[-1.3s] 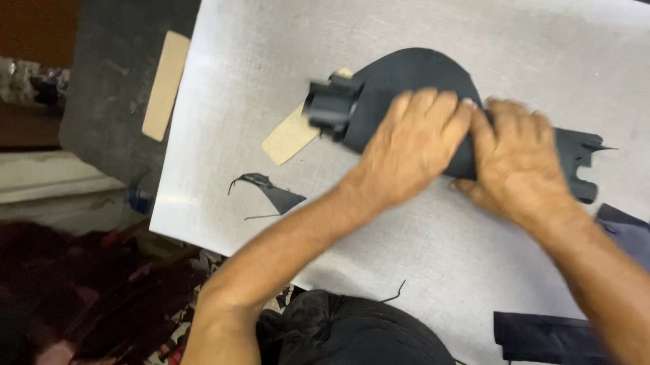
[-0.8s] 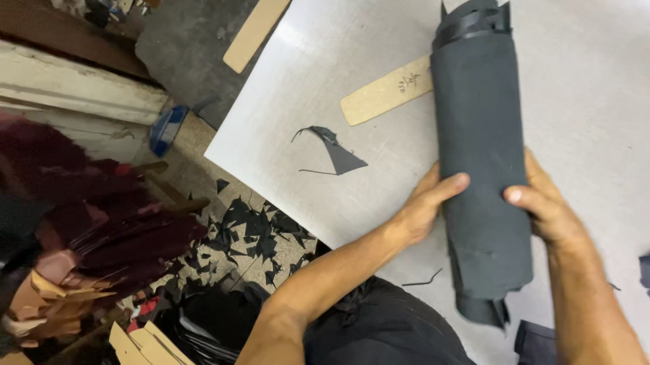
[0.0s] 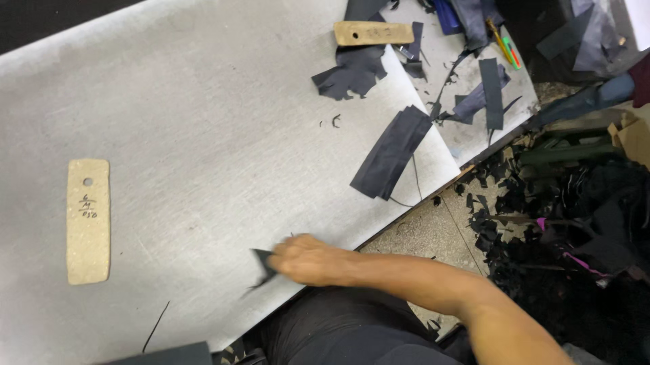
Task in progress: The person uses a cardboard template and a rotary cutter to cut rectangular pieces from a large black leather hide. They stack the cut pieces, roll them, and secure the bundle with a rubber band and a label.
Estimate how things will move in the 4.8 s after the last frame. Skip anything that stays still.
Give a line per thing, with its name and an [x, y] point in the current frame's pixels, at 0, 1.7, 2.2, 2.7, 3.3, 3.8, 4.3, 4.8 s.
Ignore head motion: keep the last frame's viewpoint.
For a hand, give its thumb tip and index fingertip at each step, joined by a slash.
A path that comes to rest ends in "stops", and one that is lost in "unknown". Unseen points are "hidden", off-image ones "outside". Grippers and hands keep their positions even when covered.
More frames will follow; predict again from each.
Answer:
rolled black leather hide: [168, 357] [235, 111] [235, 111] [235, 111] [299, 157] [239, 175] [246, 208] [266, 240]
long black leather tie strip: hidden outside outside outside [326, 145] [304, 220] [291, 249] [258, 242]
right hand: [281, 268]/[276, 266] outside outside outside [316, 152]/[303, 152] [346, 234]/[337, 237] [322, 265]/[314, 265] [256, 231]/[259, 220]

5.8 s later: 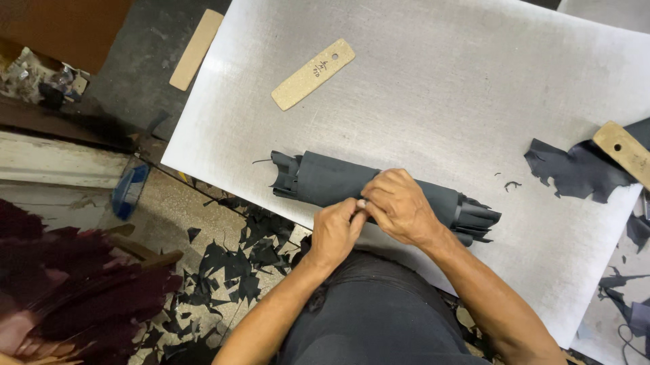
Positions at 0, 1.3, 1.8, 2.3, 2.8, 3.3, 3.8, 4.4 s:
long black leather tie strip: [366, 201] [362, 198] [347, 178] [336, 175] [309, 163] [313, 159] [312, 162] [354, 177]
white paper job card label: [603, 274] [603, 274] [603, 274] [603, 274] [575, 263] [587, 256] [588, 257] outside
stack of rectangular leather pieces: [640, 316] [640, 316] [640, 316] [640, 316] [640, 316] outside outside outside
ragged narrow leather offcut: [619, 287] [619, 287] [619, 287] [619, 287] [614, 290] [610, 293] [618, 330] hidden
left hand: [368, 206]/[361, 215] [357, 202]/[357, 213] [338, 185]/[339, 196] [327, 181]/[328, 192] [299, 167]/[299, 179] [303, 163]/[301, 175] [301, 170]/[300, 182] [345, 189]/[345, 197]
right hand: [362, 195]/[368, 195] [374, 202]/[366, 195] [412, 208]/[413, 193] [613, 277]/[625, 268] [565, 265]/[623, 249] [637, 314]/[642, 309] [611, 285]/[638, 266] [645, 263]/outside

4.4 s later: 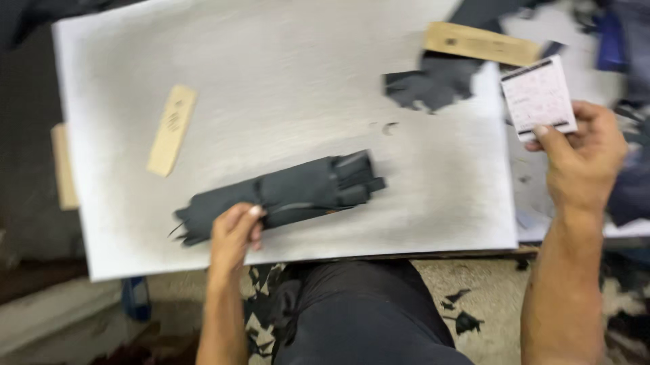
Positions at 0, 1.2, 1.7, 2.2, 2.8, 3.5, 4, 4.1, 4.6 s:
long black leather tie strip: [259, 195] [253, 213] stops
white paper job card label: [538, 98] [222, 179] [221, 160] [214, 159] [227, 171] [229, 138] stops
left hand: [256, 211]/[262, 217] [187, 186]/[186, 170] [205, 175]/[186, 155] [203, 172]/[198, 165] [205, 175]/[205, 163] [223, 191]/[202, 173] [279, 241]/[258, 181] stops
right hand: [529, 128]/[545, 112] [228, 175]/[211, 146] [224, 168]/[215, 147] [216, 168]/[206, 160] [221, 155]/[216, 151] [232, 130]/[225, 125] [230, 135]/[223, 131] stops

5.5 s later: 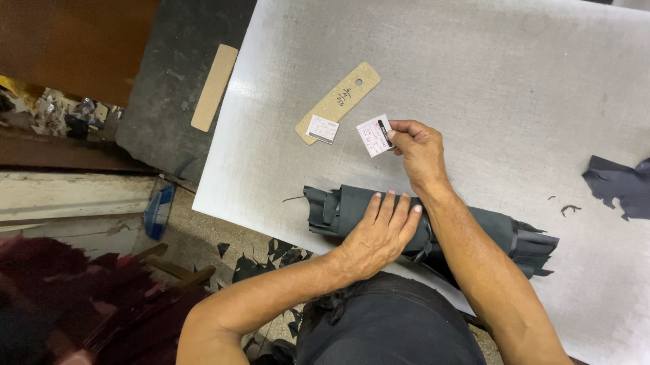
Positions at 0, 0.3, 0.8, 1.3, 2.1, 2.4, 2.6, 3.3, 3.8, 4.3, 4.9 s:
rolled black leather hide: [427, 229] [426, 230] [426, 230] [444, 219] [439, 233] [434, 229] [433, 226] [433, 218] [432, 225] [432, 225] [440, 232]
long black leather tie strip: [427, 241] [427, 241] [427, 241] [427, 241] [429, 274] [429, 272] [429, 272] [429, 272] [429, 272] [429, 272] [429, 279]
white paper job card label: [376, 135] [377, 136] [432, 101] [550, 275] [543, 272] [543, 272] [540, 267] [440, 251] [427, 239] [427, 239] [430, 245]
left hand: [402, 236]/[415, 204] [400, 242]/[416, 205] [397, 237]/[415, 197] [412, 246]/[406, 193] [421, 261]/[417, 202] [415, 249]/[412, 195] [410, 247]/[409, 193] [405, 244]/[407, 185] [404, 260]/[430, 187] [432, 246]/[419, 200] [428, 253]/[420, 216]
right hand: [393, 132]/[386, 127] [394, 132]/[387, 127] [458, 105]/[454, 99] [575, 277]/[579, 264] [433, 303]/[439, 280] [502, 301]/[511, 291] [538, 277]/[567, 270] [457, 251]/[455, 237] [436, 233]/[438, 213] [432, 233]/[436, 213] [434, 305]/[447, 309]

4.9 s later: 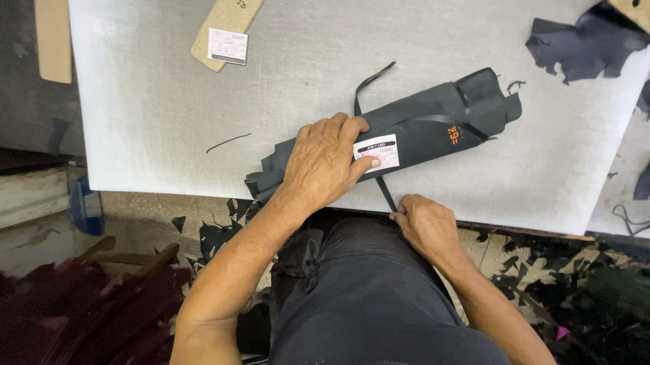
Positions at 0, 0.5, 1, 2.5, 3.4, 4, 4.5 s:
rolled black leather hide: [386, 139] [387, 140] [379, 141] [381, 157] [381, 148] [381, 146] [373, 152]
long black leather tie strip: [385, 193] [400, 205] [382, 154] [375, 161] [378, 134] [365, 129] [373, 151]
white paper job card label: [377, 154] [383, 157] [386, 159] [381, 168] stops
left hand: [377, 164]/[362, 126] [387, 168]/[371, 131] [384, 168]/[366, 139] [372, 114]/[365, 116] [375, 137]/[365, 145] [369, 133]/[369, 148] [375, 137]/[372, 152]
right hand: [394, 216]/[407, 215] [420, 260]/[411, 239] [387, 127]/[383, 125] [385, 119]/[397, 124] [390, 114]/[401, 115] [391, 105]/[383, 88] [385, 146]/[373, 142]

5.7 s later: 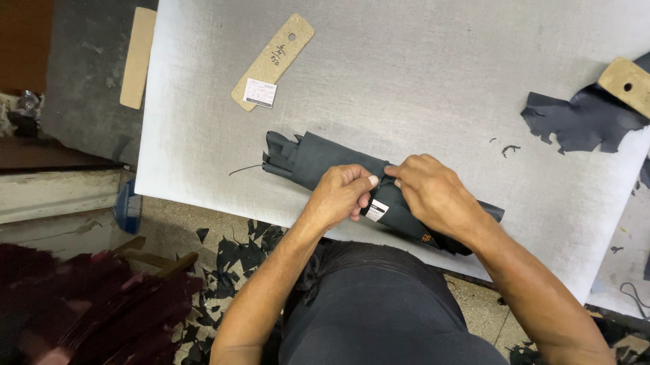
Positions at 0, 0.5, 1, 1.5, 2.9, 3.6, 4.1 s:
rolled black leather hide: [378, 193] [378, 195] [374, 193] [374, 191] [366, 163] [378, 157] [376, 164]
long black leather tie strip: [378, 186] [376, 197] [376, 191] [383, 180] [388, 181] [397, 167] [393, 171]
left hand: [374, 177]/[375, 191] [372, 190]/[375, 193] [373, 186]/[377, 190] [364, 207]/[361, 204] [376, 195]/[371, 194] [370, 189]/[364, 193] [373, 181]/[375, 189]
right hand: [398, 181]/[392, 174] [389, 186]/[391, 198] [383, 166]/[384, 187] [379, 143]/[393, 165] [391, 176]/[383, 189] [384, 179]/[378, 172] [379, 192]/[384, 185]

